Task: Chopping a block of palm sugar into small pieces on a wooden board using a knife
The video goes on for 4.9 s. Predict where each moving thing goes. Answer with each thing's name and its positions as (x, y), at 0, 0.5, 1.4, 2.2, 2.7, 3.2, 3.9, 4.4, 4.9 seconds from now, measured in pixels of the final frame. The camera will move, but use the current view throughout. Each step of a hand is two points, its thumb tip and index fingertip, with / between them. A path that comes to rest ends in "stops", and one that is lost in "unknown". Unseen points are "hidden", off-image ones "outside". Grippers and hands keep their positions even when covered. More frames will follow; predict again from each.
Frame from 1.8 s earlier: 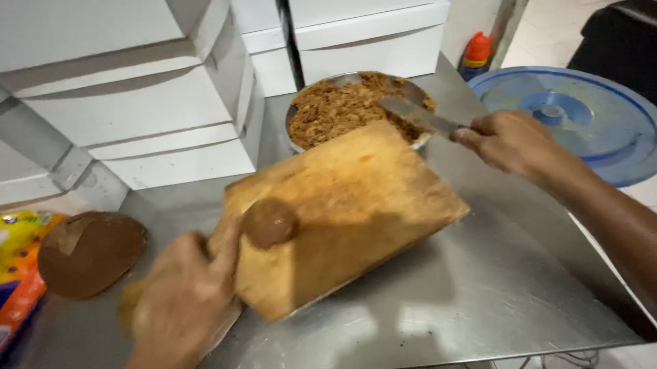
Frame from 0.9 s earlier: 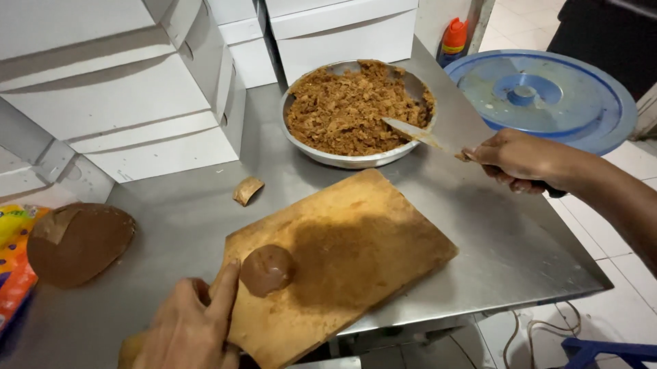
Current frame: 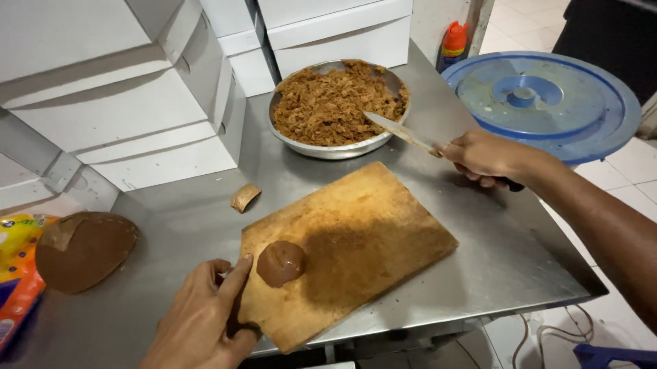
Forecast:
black-handled kitchen knife: (415, 139) (430, 142) (464, 155) (481, 162) (479, 163) (484, 154) (498, 154) (472, 162) (481, 162)
left hand: (252, 331)/(249, 254) (333, 159)/(314, 151) (335, 149)/(304, 150) stops
right hand: (433, 145)/(467, 168) (460, 147)/(483, 174) (488, 156)/(496, 176) (507, 167)/(530, 194) (504, 165)/(528, 195) (509, 158)/(516, 182) (531, 157)/(531, 178) (499, 164)/(502, 178) (503, 165)/(524, 194)

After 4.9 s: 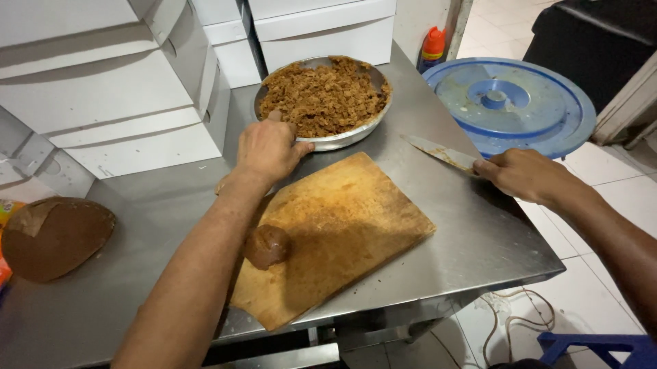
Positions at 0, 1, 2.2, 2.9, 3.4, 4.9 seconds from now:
black-handled kitchen knife: (454, 158) (451, 146) (380, 231) (336, 234) (330, 233) (320, 227)
small round palm sugar block: (267, 246) (267, 246) (277, 240) (302, 240) stops
left hand: (314, 145)/(284, 147) (316, 145)/(285, 149) (294, 250)/(283, 213) (283, 200)/(293, 175) (283, 207)/(302, 182) (287, 222)/(304, 183)
right hand: (473, 161)/(492, 188) (471, 151)/(495, 181) (433, 286)/(443, 301) (376, 293)/(354, 235) (369, 289)/(346, 224) (362, 288)/(338, 223)

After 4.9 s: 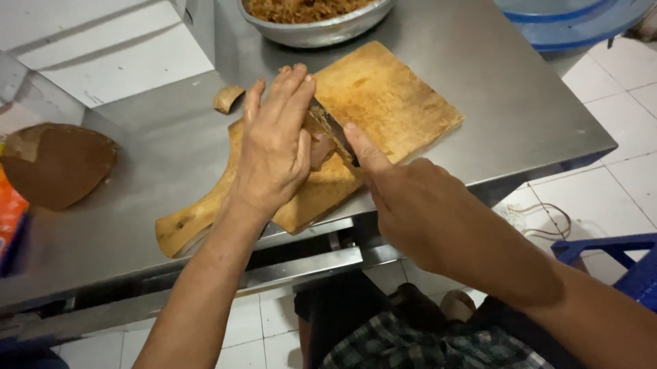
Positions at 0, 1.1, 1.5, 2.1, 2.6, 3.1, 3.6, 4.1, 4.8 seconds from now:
black-handled kitchen knife: (333, 130) (329, 132) (333, 146) (337, 145) (341, 141) (362, 134) (354, 124) (364, 114) (366, 116)
small round palm sugar block: (318, 147) (320, 145) (321, 145) (323, 146) (310, 151) (301, 139) (304, 136) (279, 64) (276, 63)
left hand: (295, 131)/(310, 81) (299, 128)/(297, 77) (292, 131)/(303, 133) (297, 134)/(320, 97) (282, 111)/(290, 83) (320, 140)/(310, 107) (305, 152)/(313, 126) (277, 60)/(258, 51) (269, 62)/(247, 55)
right hand: (384, 191)/(353, 126) (389, 199)/(349, 126) (390, 211)/(349, 151) (380, 209)/(357, 146) (383, 169)/(353, 145) (418, 172)/(385, 134) (408, 163)/(377, 125) (433, 157)/(406, 122) (414, 153)/(394, 116)

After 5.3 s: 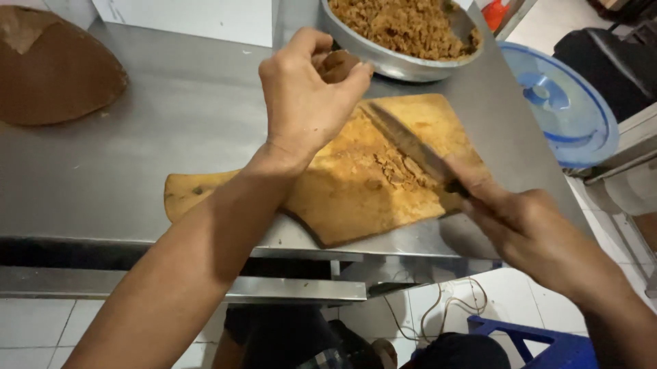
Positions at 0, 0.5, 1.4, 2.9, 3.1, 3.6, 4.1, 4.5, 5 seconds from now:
black-handled kitchen knife: (417, 150) (434, 142) (420, 143) (381, 162) (379, 159) (421, 158) (426, 148) (423, 133) (432, 134)
small round palm sugar block: (338, 67) (339, 70) (339, 73) (326, 59) (317, 53) (375, 109) (395, 159) (422, 160) (427, 158)
left hand: (366, 64)/(337, 50) (365, 68)/(340, 53) (363, 72)/(341, 63) (353, 54)/(326, 40) (343, 44)/(312, 31) (412, 134)/(402, 105) (399, 178)/(406, 138) (422, 117)/(430, 79) (421, 176)/(445, 114)
right hand: (470, 210)/(448, 161) (485, 204)/(465, 153) (451, 199)/(445, 156) (430, 234)/(413, 169) (430, 239)/(415, 170) (447, 199)/(439, 153) (450, 207)/(445, 155) (442, 201)/(434, 142) (463, 216)/(445, 145)

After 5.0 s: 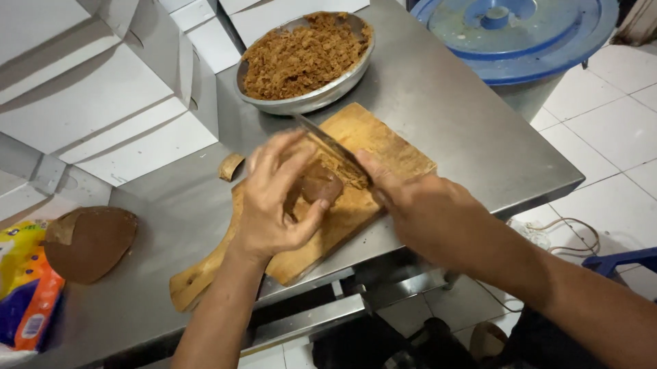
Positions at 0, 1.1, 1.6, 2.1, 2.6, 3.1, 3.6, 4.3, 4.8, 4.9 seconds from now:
black-handled kitchen knife: (339, 153) (344, 173) (343, 171) (346, 176) (340, 174) (337, 169) (335, 166) (340, 167) (338, 175) (337, 174)
left hand: (325, 201)/(313, 147) (300, 164)/(315, 140) (312, 167)/(321, 135) (315, 174)/(328, 140) (314, 173)/(327, 152) (340, 186)/(323, 159) (310, 167)/(319, 133) (313, 169)/(316, 130) (313, 170)/(321, 139) (317, 169)/(323, 142)
right hand: (401, 204)/(358, 153) (397, 229)/(358, 171) (384, 223)/(355, 170) (380, 217)/(353, 163) (387, 241)/(358, 185) (382, 212)/(353, 170) (394, 227)/(350, 162) (370, 211)/(356, 161) (392, 234)/(354, 170) (395, 232)/(352, 170)

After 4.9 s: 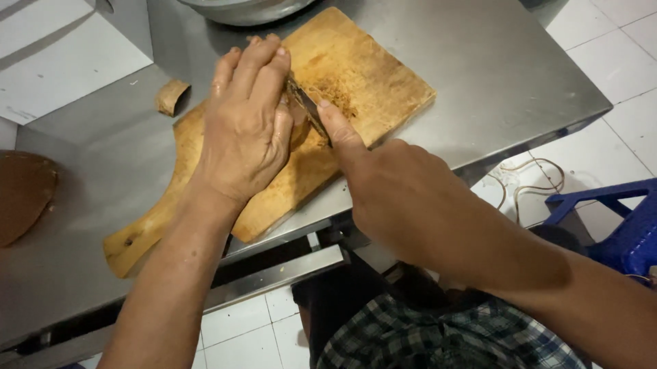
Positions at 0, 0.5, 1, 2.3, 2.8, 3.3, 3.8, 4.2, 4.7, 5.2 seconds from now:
black-handled kitchen knife: (307, 107) (307, 110) (312, 98) (305, 89) (295, 94) (295, 81) (299, 87) (316, 64) (320, 81) (324, 88)
small round palm sugar block: (296, 123) (295, 124) (289, 126) (270, 114) (269, 117) (268, 114) (269, 112) hidden hidden hidden
left hand: (278, 98)/(286, 61) (277, 98)/(290, 73) (278, 99)/(275, 64) (281, 118)/(273, 84) (285, 115)/(281, 84) (287, 112)/(280, 81) (285, 105)/(282, 77) (328, 142)/(299, 90) (310, 131)/(298, 152) (326, 124)/(303, 131)
right hand: (379, 181)/(326, 101) (367, 182)/(327, 114) (370, 160)/(330, 100) (350, 136)/(331, 85) (370, 150)/(322, 91) (380, 154)/(328, 79) (377, 146)/(329, 82) (369, 121)/(346, 67) (369, 131)/(339, 74) (364, 127)/(335, 74)

